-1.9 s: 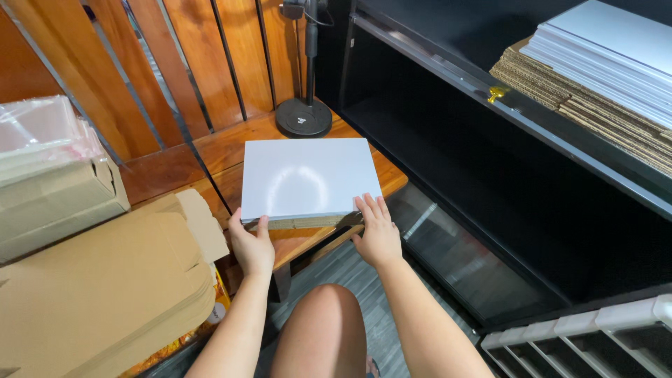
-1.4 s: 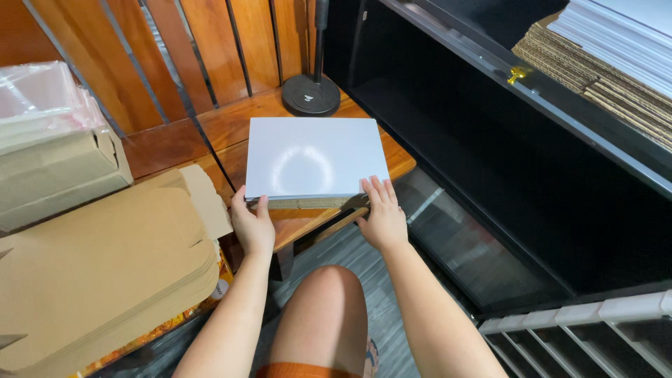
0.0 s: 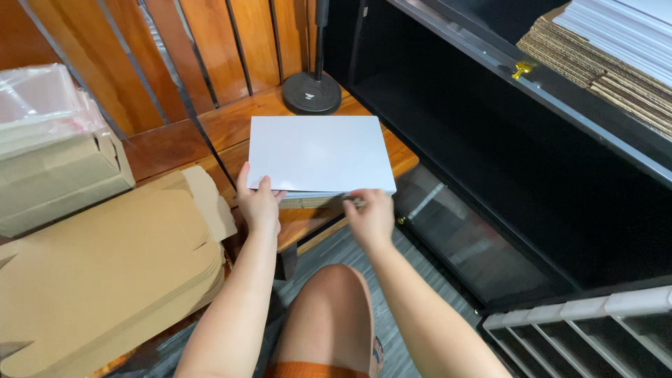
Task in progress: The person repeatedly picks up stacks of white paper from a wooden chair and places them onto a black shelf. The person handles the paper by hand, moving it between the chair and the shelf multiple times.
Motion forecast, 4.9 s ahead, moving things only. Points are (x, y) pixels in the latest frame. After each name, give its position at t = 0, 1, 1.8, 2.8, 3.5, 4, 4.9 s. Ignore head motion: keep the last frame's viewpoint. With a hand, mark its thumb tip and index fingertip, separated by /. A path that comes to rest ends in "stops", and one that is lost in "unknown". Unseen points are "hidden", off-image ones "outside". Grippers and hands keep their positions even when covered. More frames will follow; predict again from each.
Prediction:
glossy white paper sheet: (319, 153) (320, 151) (319, 154) (349, 163) (370, 174) (371, 172) (514, 42)
left hand: (264, 178)/(245, 164) (262, 178)/(243, 166) (263, 178)/(245, 168) (297, 184)/(280, 172) (314, 190)/(300, 176) (315, 179)/(303, 165) (422, 85)/(397, 22)
right hand: (347, 203)/(352, 197) (379, 182)/(381, 181) (387, 176)/(392, 171) (416, 192)/(422, 185) (436, 206)/(442, 203) (438, 210)/(442, 199) outside

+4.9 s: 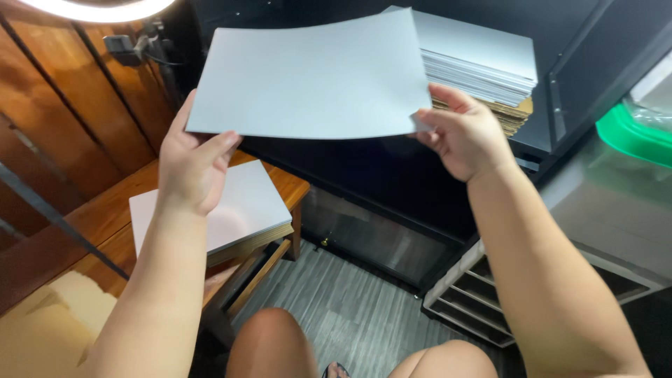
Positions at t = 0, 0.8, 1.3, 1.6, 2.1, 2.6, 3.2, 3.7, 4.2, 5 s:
glossy white paper sheet: (313, 80) (458, 17) (453, 20) (451, 27) (452, 30) (449, 35) (449, 36) (448, 35) (446, 45) (446, 45)
left hand: (239, 133)/(201, 89) (368, 29)/(350, 2) (370, 25)/(353, 10) (371, 31)/(357, 18) (373, 36)/(357, 24) (374, 36)/(357, 26) (374, 36)/(357, 25) (374, 36)/(358, 24) (351, 40)/(338, 31) (184, 259)/(174, 251)
right hand: (420, 115)/(429, 87) (541, 56)/(547, 37) (529, 49)/(540, 35) (529, 52)/(536, 38) (531, 54)/(540, 39) (524, 59)/(533, 53) (534, 72)/(541, 56) (534, 75)/(559, 54) (534, 75)/(553, 53) (332, 191)/(332, 180)

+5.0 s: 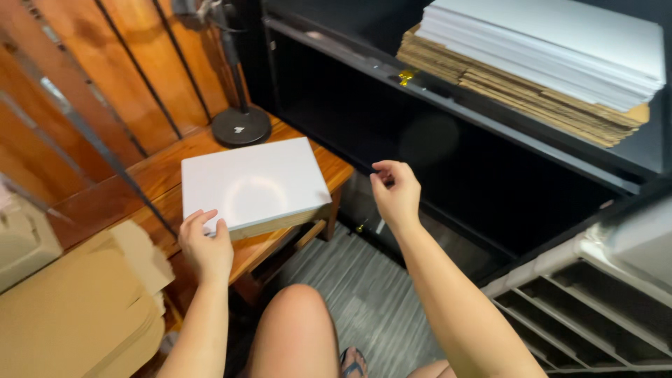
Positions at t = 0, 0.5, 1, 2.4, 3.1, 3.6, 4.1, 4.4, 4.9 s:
glossy white paper sheet: (253, 187) (253, 187) (253, 187) (253, 187) (253, 187) (253, 187) (253, 187) (231, 189) (225, 190)
left hand: (222, 222)/(214, 213) (205, 231)/(173, 231) (204, 233)/(174, 227) (208, 230)/(177, 225) (211, 230)/(177, 225) (202, 234)/(181, 231) (190, 237)/(182, 230) (191, 235)/(183, 230) (194, 228)/(189, 226)
right hand: (373, 176)/(375, 165) (306, 240)/(300, 205) stops

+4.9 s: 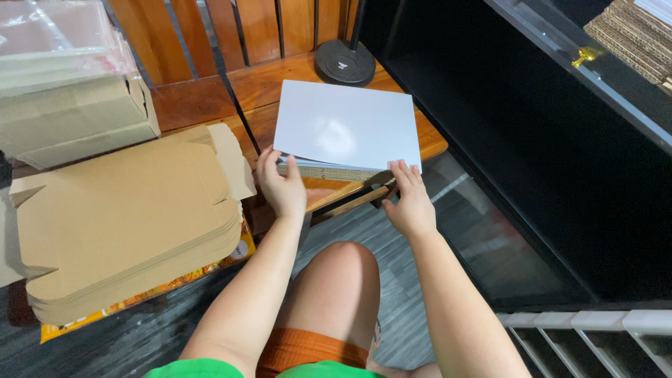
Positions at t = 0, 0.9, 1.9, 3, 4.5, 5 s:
glossy white paper sheet: (348, 125) (347, 128) (347, 130) (346, 126) (350, 139) (348, 140)
left hand: (286, 154)/(281, 150) (290, 138)/(279, 133) (286, 142)/(275, 127) (286, 143)/(269, 130) (292, 161)/(271, 145) (289, 167)/(270, 151)
right hand: (383, 205)/(392, 164) (331, 175)/(330, 172) (325, 165)/(321, 162) (413, 157)/(420, 157) (419, 173)/(423, 175) (416, 180)/(418, 180)

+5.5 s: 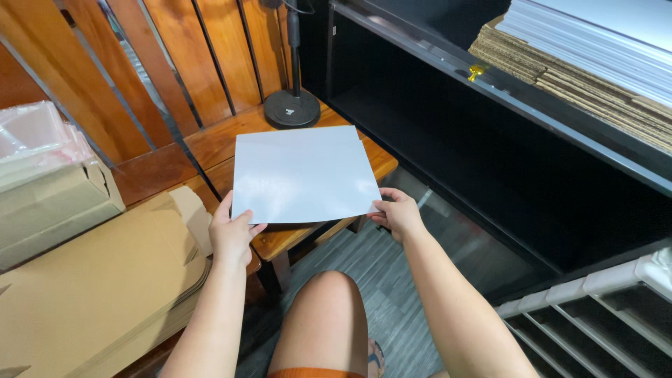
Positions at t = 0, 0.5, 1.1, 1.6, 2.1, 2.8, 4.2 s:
glossy white paper sheet: (303, 181) (334, 129) outside outside outside outside (657, 23)
left hand: (248, 211)/(231, 194) (255, 162)/(236, 139) (429, 18)/outside outside outside outside (506, 29)/(497, 11)
right hand: (376, 202)/(378, 191) (424, 163)/(428, 145) outside outside outside outside outside

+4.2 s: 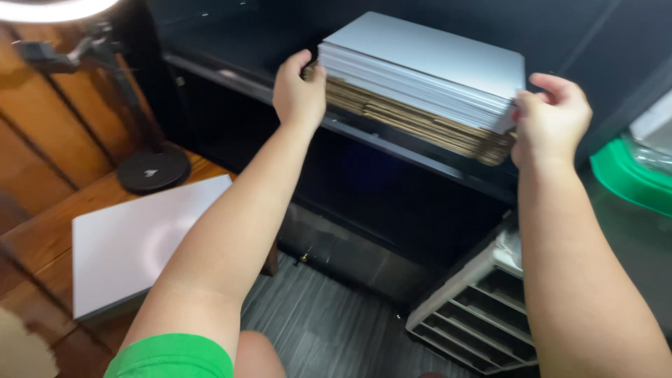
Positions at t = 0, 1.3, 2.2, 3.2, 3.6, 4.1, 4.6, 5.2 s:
glossy white paper sheet: (142, 242) (142, 242) (142, 242) (142, 242) (142, 242) (142, 242) outside outside
left hand: (319, 67)/(309, 51) (147, 283)/(111, 277) (138, 286)/(89, 282) (140, 284)/(74, 291) (130, 291)/(72, 295) (130, 291)/(73, 296) (135, 291)/(72, 294) (118, 277)/(64, 274)
right hand: (521, 92)/(535, 77) (216, 277)/(209, 252) (225, 258)/(223, 240) (228, 264)/(223, 242) (228, 269)/(224, 241) stops

